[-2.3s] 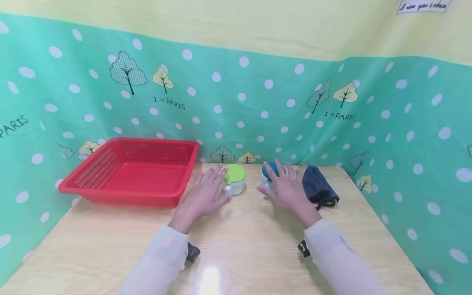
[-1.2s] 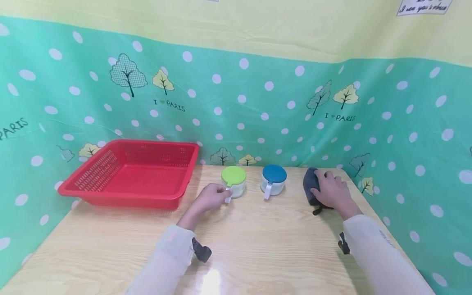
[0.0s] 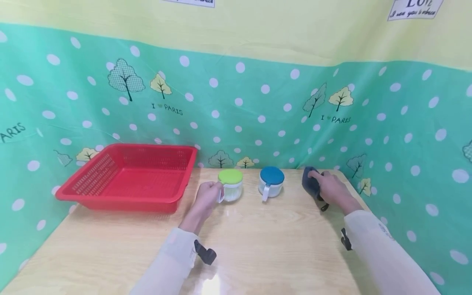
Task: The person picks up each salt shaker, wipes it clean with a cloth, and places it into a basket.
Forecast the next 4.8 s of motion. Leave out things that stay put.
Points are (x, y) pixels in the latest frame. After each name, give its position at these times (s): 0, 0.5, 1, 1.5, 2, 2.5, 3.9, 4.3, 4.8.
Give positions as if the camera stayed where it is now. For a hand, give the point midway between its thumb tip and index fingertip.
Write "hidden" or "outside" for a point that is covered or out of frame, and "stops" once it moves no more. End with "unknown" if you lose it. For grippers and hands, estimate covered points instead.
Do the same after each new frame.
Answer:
green-lidded salt shaker: (231, 184) (235, 178) (240, 176) (245, 170) (245, 167) (240, 164) (232, 161) stops
dark blue cloth: (313, 184) (310, 167) (293, 157) (273, 154) (263, 154) (257, 154) (252, 164) (252, 155) (251, 154)
left hand: (219, 192) (222, 188) (223, 186) (229, 177) (230, 174) (225, 172) (218, 169) stops
right hand: (315, 183) (316, 175) (298, 166) (278, 163) (268, 165) (261, 164) (257, 177) (256, 166) (255, 162)

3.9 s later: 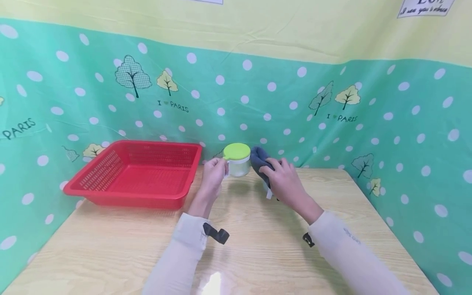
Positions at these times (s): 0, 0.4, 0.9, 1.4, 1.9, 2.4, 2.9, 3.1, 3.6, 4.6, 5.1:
dark blue cloth: (259, 161) (259, 152) (258, 152) (259, 155) (257, 164) (249, 176) (245, 186) (249, 176) (244, 186) (245, 190) (257, 176)
right hand: (263, 175) (261, 164) (260, 160) (263, 167) (259, 178) (252, 192) (253, 193) (258, 182) (253, 190) (253, 193) (268, 177)

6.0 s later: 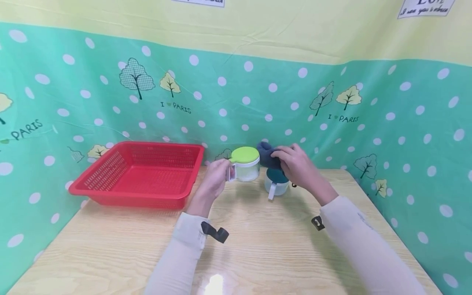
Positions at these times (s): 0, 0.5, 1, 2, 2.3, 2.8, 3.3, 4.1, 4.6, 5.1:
green-lidded salt shaker: (246, 164) (251, 165) (258, 173) (258, 175) (257, 173) (250, 170) (244, 167) stops

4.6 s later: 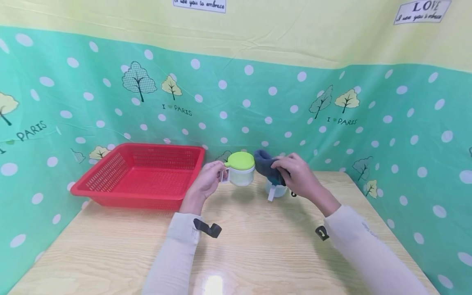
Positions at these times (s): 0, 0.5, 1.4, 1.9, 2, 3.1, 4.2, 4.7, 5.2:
dark blue cloth: (265, 166) (262, 157) (258, 165) (258, 162) (258, 164) (257, 163) (248, 178) (243, 181) (244, 177)
right hand: (274, 169) (267, 163) (263, 170) (260, 168) (260, 171) (259, 169) (251, 185) (250, 181) (251, 176)

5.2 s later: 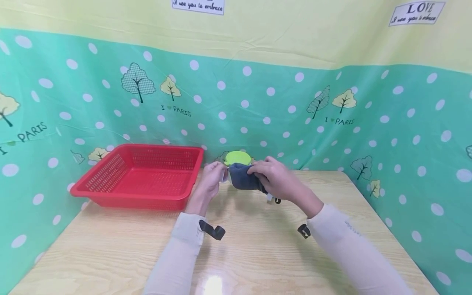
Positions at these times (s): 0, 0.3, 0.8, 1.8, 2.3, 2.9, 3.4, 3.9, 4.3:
dark blue cloth: (243, 177) (240, 188) (247, 189) (245, 180) (250, 177) (254, 173) (241, 181) (252, 178) (258, 170)
left hand: (222, 169) (223, 168) (221, 167) (218, 161) stops
right hand: (250, 176) (247, 186) (252, 187) (250, 181) (253, 178) (257, 174) (243, 186) (255, 178) (261, 173)

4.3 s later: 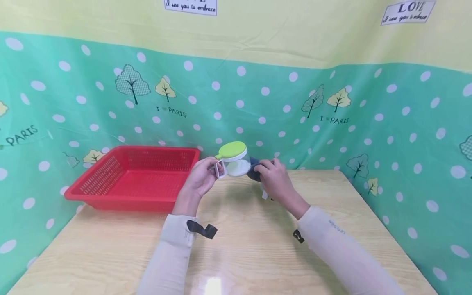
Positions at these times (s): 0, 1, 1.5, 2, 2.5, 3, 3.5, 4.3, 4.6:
green-lidded salt shaker: (235, 158) (230, 158) (229, 157) (230, 159) (227, 159) (233, 163) (239, 169) (235, 170) (237, 172)
dark blue cloth: (254, 170) (253, 171) (252, 171) (252, 171) (253, 171) (256, 156) (249, 147) (251, 153) (246, 149)
left hand: (214, 162) (212, 162) (211, 160) (212, 161) (206, 162) (212, 167) (216, 170) stops
right hand: (256, 173) (255, 177) (255, 177) (256, 175) (259, 176) (261, 163) (254, 154) (253, 167) (247, 163)

